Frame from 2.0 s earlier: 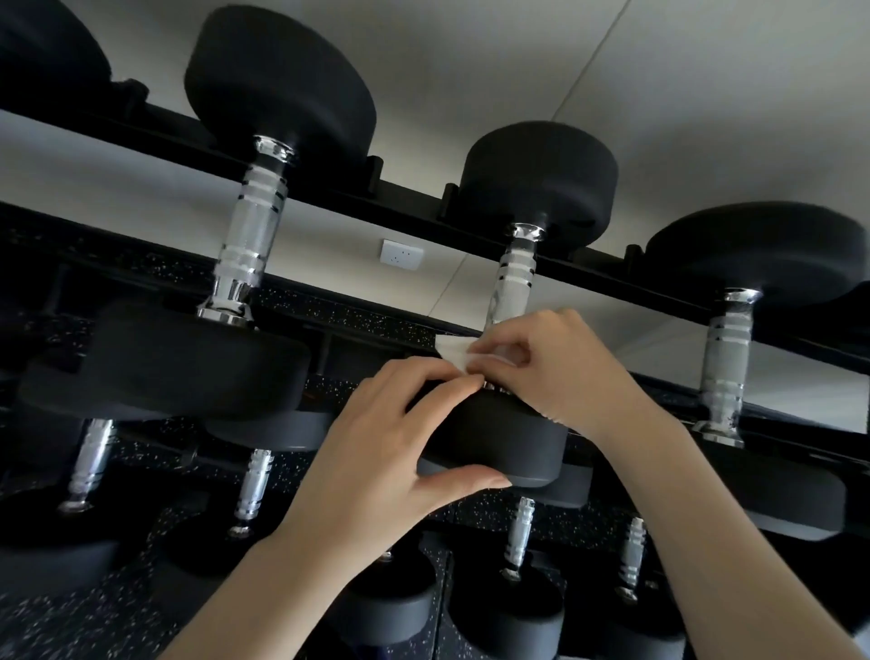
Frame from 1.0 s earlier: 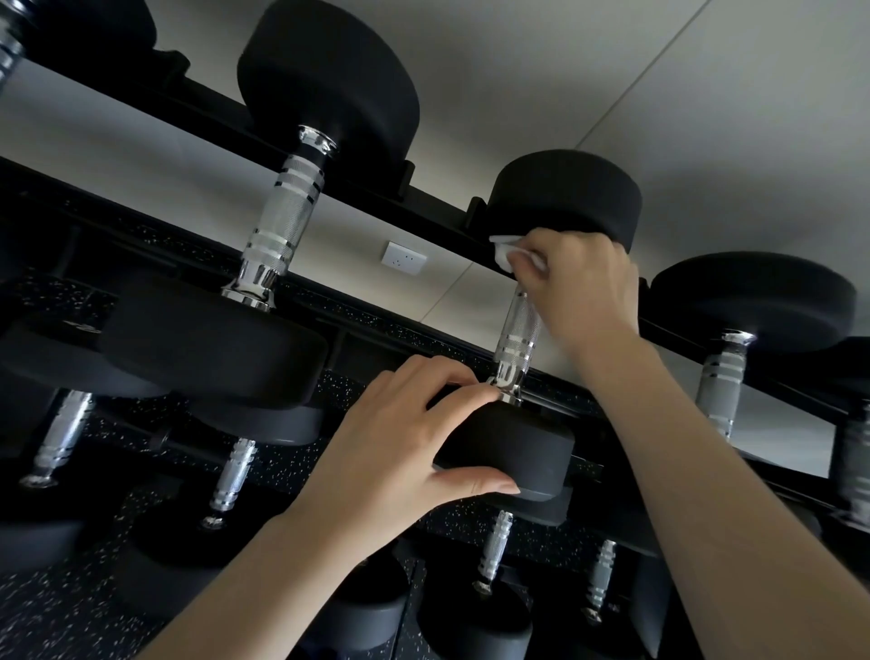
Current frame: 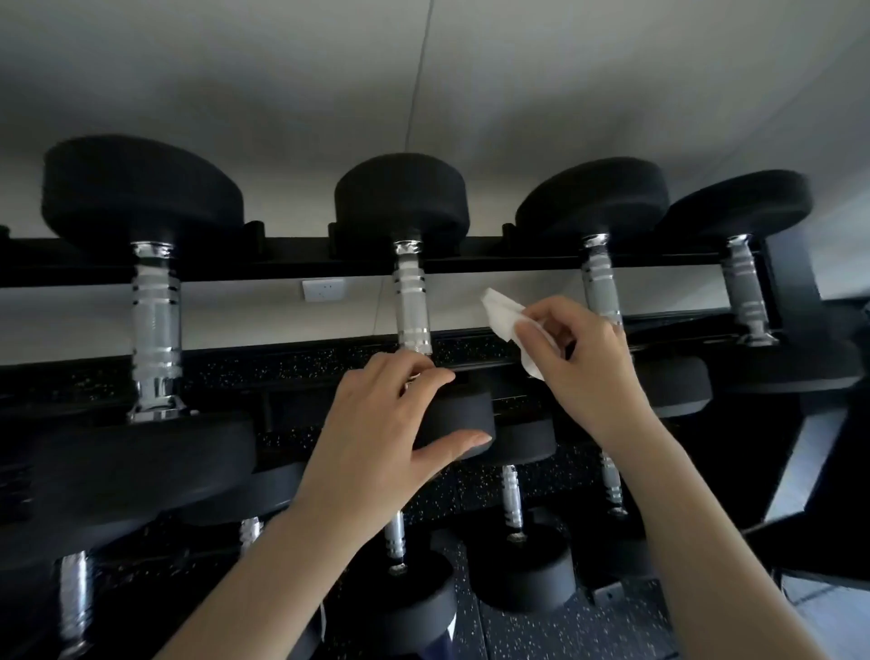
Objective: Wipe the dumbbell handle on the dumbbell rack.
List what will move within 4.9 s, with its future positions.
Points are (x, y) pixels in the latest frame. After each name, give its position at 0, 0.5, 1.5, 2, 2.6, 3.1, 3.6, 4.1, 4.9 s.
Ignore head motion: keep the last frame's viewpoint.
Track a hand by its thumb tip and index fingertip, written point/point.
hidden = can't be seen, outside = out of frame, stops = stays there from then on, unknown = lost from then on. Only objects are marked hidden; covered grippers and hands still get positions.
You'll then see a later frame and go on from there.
white wipe: (511, 323) (646, 272) (600, 334) (622, 343) (620, 314) (604, 245) (617, 257) (627, 319) (617, 344)
left hand: (483, 427)/(449, 377) (677, 397)/(620, 354) (692, 397)/(626, 358) (690, 397)/(624, 357) (692, 397)/(627, 359) (691, 395)/(628, 356) (687, 396)/(627, 357) (689, 399)/(630, 358) (683, 399)/(622, 358)
right hand: (520, 324)/(519, 327) (661, 276)/(657, 275) (608, 332)/(612, 326) (630, 353)/(636, 350) (617, 315)/(628, 314) (601, 244)/(607, 246) (604, 267)/(627, 268) (629, 334)/(642, 326) (617, 347)/(609, 349)

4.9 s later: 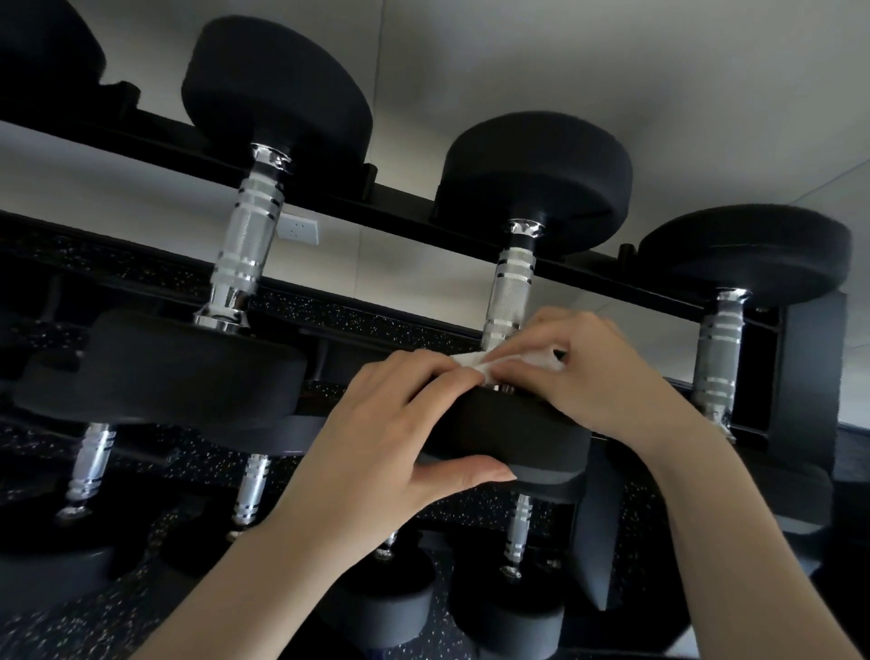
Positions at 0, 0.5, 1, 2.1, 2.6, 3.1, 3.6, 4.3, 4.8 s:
white wipe: (487, 361) (490, 350) (481, 279) (612, 359) (776, 335) (740, 302) (719, 308) (730, 426) (724, 413)
left hand: (512, 455)/(480, 379) (507, 456)/(479, 374) (508, 456)/(477, 373) (550, 432)/(514, 367) (797, 485)/(731, 429) (819, 476)/(729, 425) (822, 490)/(733, 431) (814, 497)/(731, 433) (814, 497)/(733, 435)
right hand: (485, 365)/(473, 363) (454, 356)/(458, 360) (480, 264)/(475, 266) (617, 351)/(620, 362) (792, 343)/(789, 342) (748, 317)/(752, 310) (741, 316)/(737, 311) (740, 438)/(742, 436) (729, 423)/(737, 419)

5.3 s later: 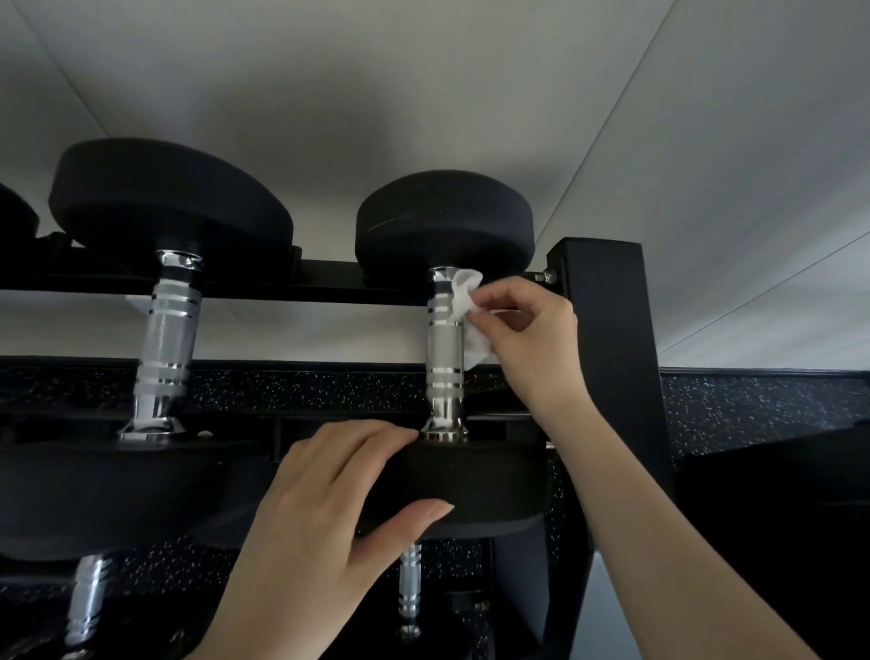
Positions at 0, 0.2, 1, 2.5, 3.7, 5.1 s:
white wipe: (468, 306) (467, 293) (449, 309) (411, 403) (419, 341) outside
left hand: (441, 490)/(420, 434) (443, 493)/(423, 436) (440, 487)/(422, 434) (432, 490)/(414, 436) (427, 490)/(412, 432) outside/(346, 649)
right hand: (469, 311)/(466, 300) (467, 299)/(461, 288) (448, 304)/(444, 309) (396, 413)/(399, 395) (406, 321)/(414, 313) outside

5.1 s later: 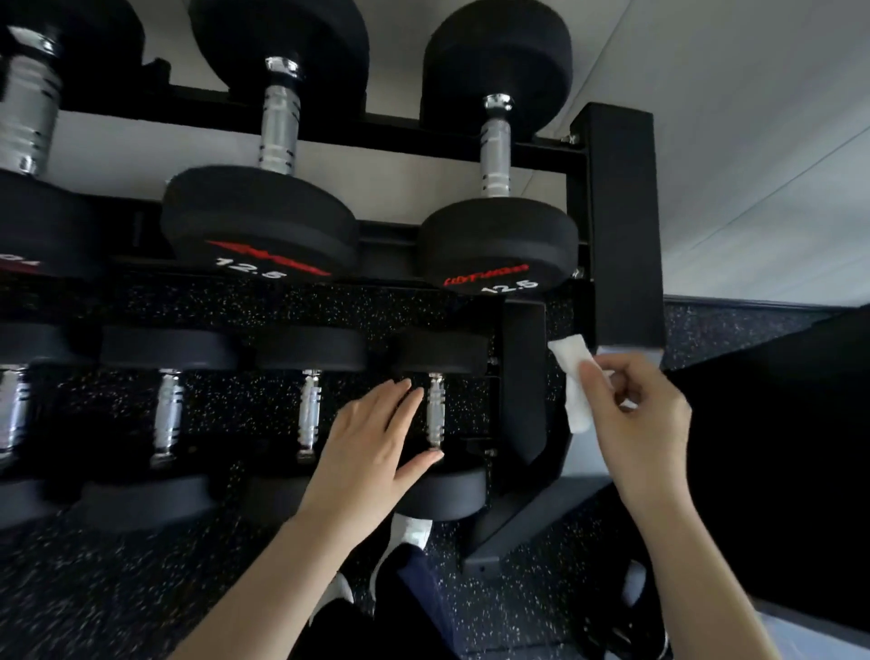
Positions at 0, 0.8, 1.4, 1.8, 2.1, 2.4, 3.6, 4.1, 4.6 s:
white wipe: (576, 377) (463, 408) (428, 383) (426, 444) (435, 450) (441, 439) (443, 399) (445, 440) (432, 448)
left hand: (437, 446)/(411, 395) (440, 514)/(417, 468) stops
right hand: (586, 363)/(584, 371) (471, 408)/(472, 407) (433, 385)/(433, 382) (428, 441)/(428, 439) (439, 453)/(440, 449) (440, 437)/(444, 435) (442, 404)/(452, 405) (443, 446)/(453, 441) (436, 453)/(435, 451)

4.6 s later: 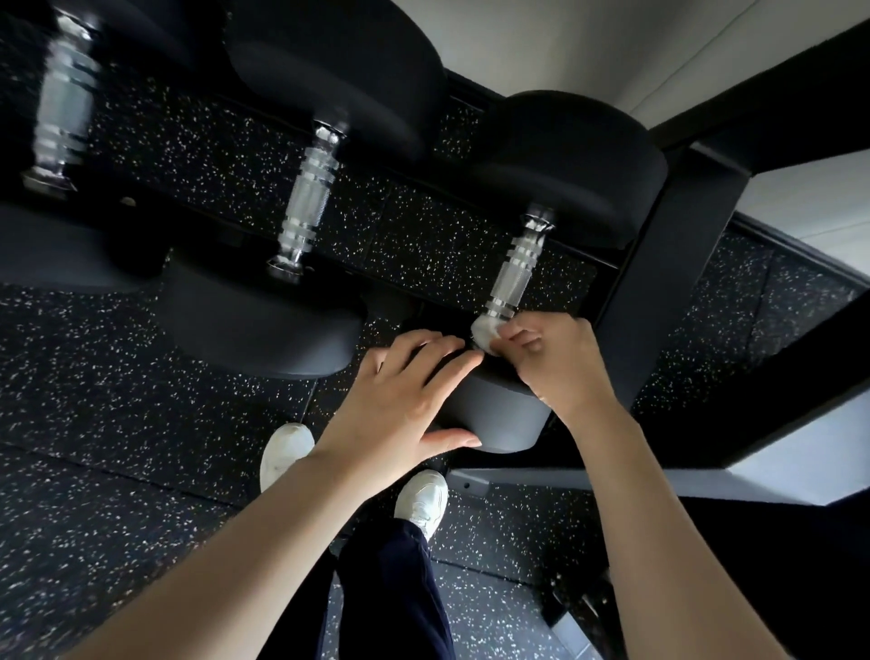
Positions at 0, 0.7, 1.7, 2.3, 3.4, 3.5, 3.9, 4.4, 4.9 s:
white wipe: (488, 333) (481, 321) (512, 229) (497, 318) (320, 133) (318, 134) (295, 217) (289, 256) (323, 217)
left hand: (476, 432)/(466, 350) (472, 431)/(466, 347) (476, 433)/(470, 348) (477, 431)/(466, 349) (247, 350)/(244, 270) stops
right hand: (492, 343)/(491, 340) (471, 325)/(467, 315) (506, 221)/(513, 214) (488, 321)/(489, 319) (312, 125)/(325, 122) (308, 120)/(325, 128) (286, 212)/(298, 213) (289, 261)/(292, 259) (323, 207)/(326, 208)

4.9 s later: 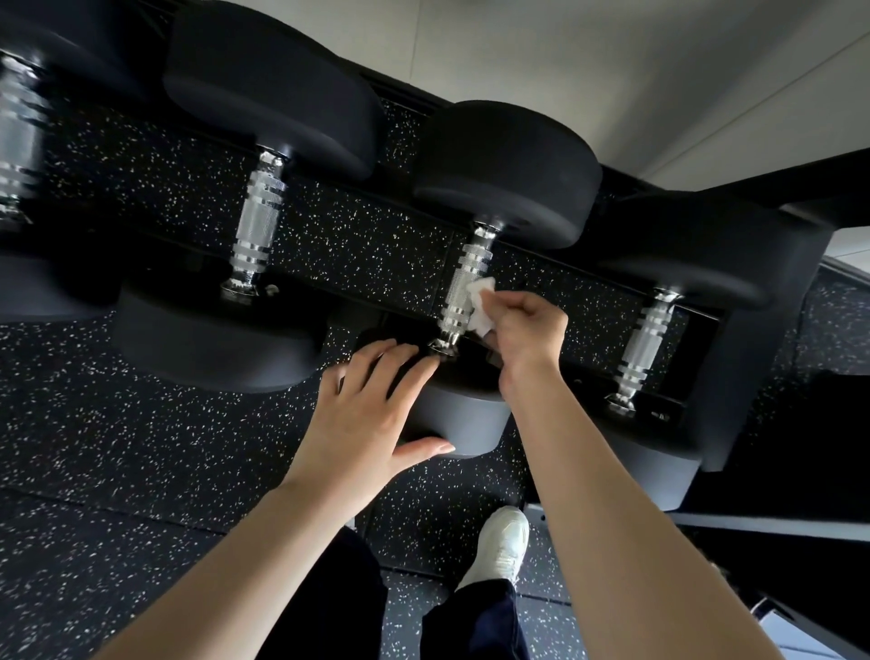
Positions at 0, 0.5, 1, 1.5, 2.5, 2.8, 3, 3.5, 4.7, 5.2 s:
white wipe: (480, 305) (496, 246) (492, 269) (467, 335) (431, 331) (427, 331) (428, 315) (456, 239) (339, 265) (248, 153)
left hand: (447, 438)/(421, 364) (448, 438)/(422, 364) (449, 436)/(424, 358) (450, 438)/(424, 360) (434, 439)/(420, 353) (436, 436)/(418, 353) (436, 436)/(418, 356) (433, 434)/(421, 354) (214, 381)/(177, 306) (191, 358)/(169, 296)
right hand: (477, 295)/(485, 297) (491, 251)/(500, 252) (486, 278)/(505, 277) (467, 355)/(484, 343) (418, 335)/(427, 327) (412, 331)/(420, 326) (420, 312)/(426, 310) (449, 235)/(457, 230) (337, 251)/(355, 250) (255, 154)/(260, 159)

